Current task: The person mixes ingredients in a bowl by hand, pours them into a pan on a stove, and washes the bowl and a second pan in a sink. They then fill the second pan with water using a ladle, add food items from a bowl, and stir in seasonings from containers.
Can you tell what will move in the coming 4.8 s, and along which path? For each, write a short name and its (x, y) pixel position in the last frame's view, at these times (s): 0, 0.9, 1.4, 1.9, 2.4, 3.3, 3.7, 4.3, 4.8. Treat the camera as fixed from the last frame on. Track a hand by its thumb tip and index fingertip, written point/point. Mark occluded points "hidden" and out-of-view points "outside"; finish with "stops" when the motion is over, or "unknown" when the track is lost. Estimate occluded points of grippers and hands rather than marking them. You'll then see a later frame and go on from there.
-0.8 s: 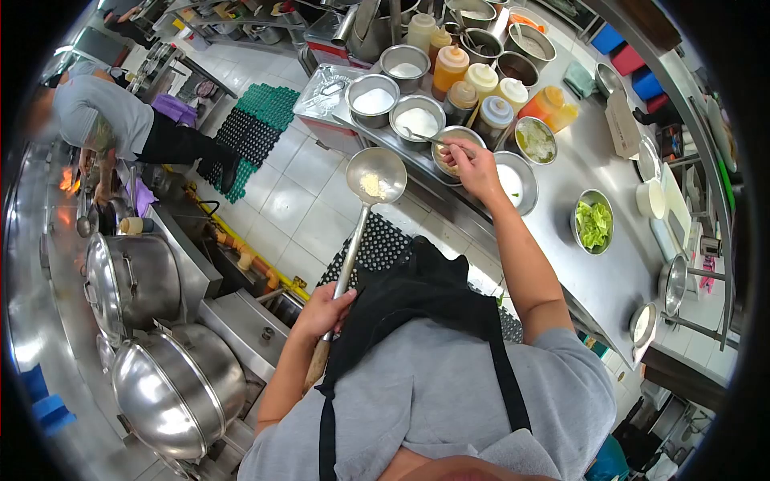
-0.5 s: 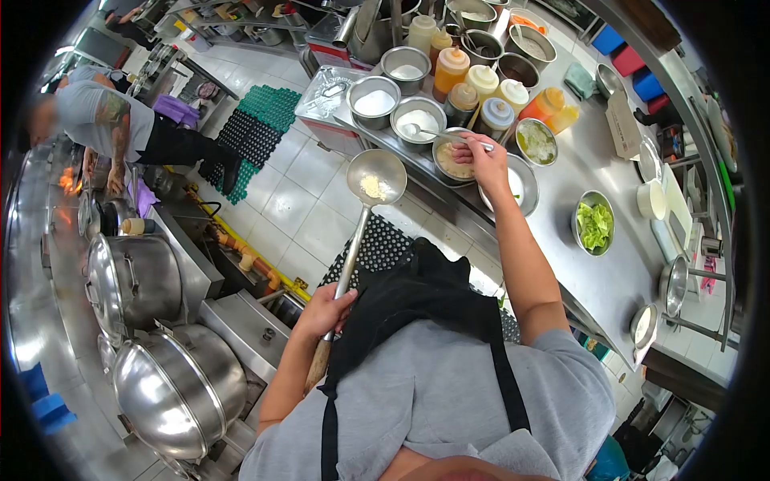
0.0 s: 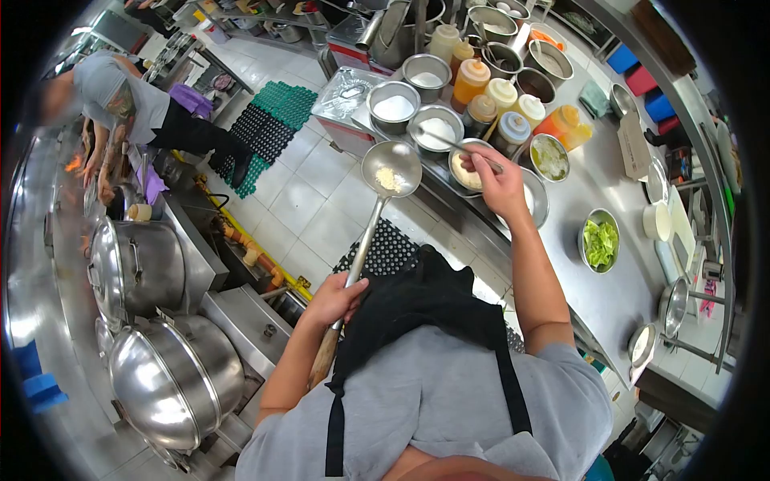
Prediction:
long steel ladle with wooden handle: (368, 234) (344, 238) (352, 229) (354, 233) (352, 242) (353, 329) (332, 452) (302, 459) (305, 474)
small metal spoon: (451, 143) (428, 106) (430, 109) (430, 107) (393, 162) hidden hidden hidden hidden
left hand: (366, 278)/(354, 292) (349, 282)/(341, 296) (357, 265)/(348, 279) (364, 261)/(355, 275) (364, 274)/(355, 289) (376, 333)/(377, 347) (351, 438)/(358, 441) (386, 459)/(373, 469) unknown
right hand: (476, 148)/(466, 142) (455, 104)/(446, 104) (458, 109)/(448, 108) (440, 105)/(432, 97) (416, 159)/(408, 155) (396, 131)/(399, 97) (368, 401)/(369, 401) (323, 431)/(314, 427) (314, 449)/(314, 445)

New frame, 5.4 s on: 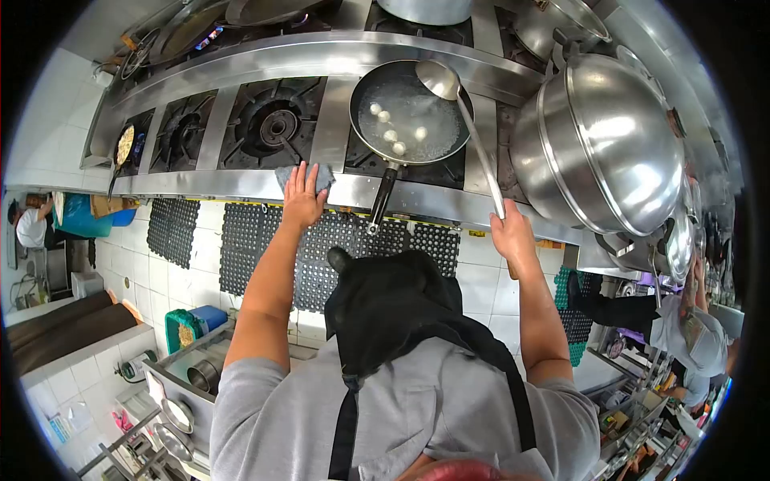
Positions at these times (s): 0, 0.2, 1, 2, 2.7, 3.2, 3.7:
long steel ladle with wooden handle: (481, 154) (476, 157) hidden hidden (453, 159) stops
white food ball: hidden hidden hidden hidden hidden (235, 441) (355, 175)
left hand: (324, 188)/(314, 162) (325, 187)/(313, 161) (287, 335)/(282, 333) (287, 473)/(277, 472) (293, 461)/(286, 461) (244, 447)/(228, 439) (286, 292)/(263, 270)
right hand: (493, 214)/(502, 204) (495, 209)/(502, 191) (360, 186)/(343, 161) (265, 355)/(256, 347) (285, 366)/(277, 357) (283, 355)/(278, 351) (350, 185)/(348, 169)

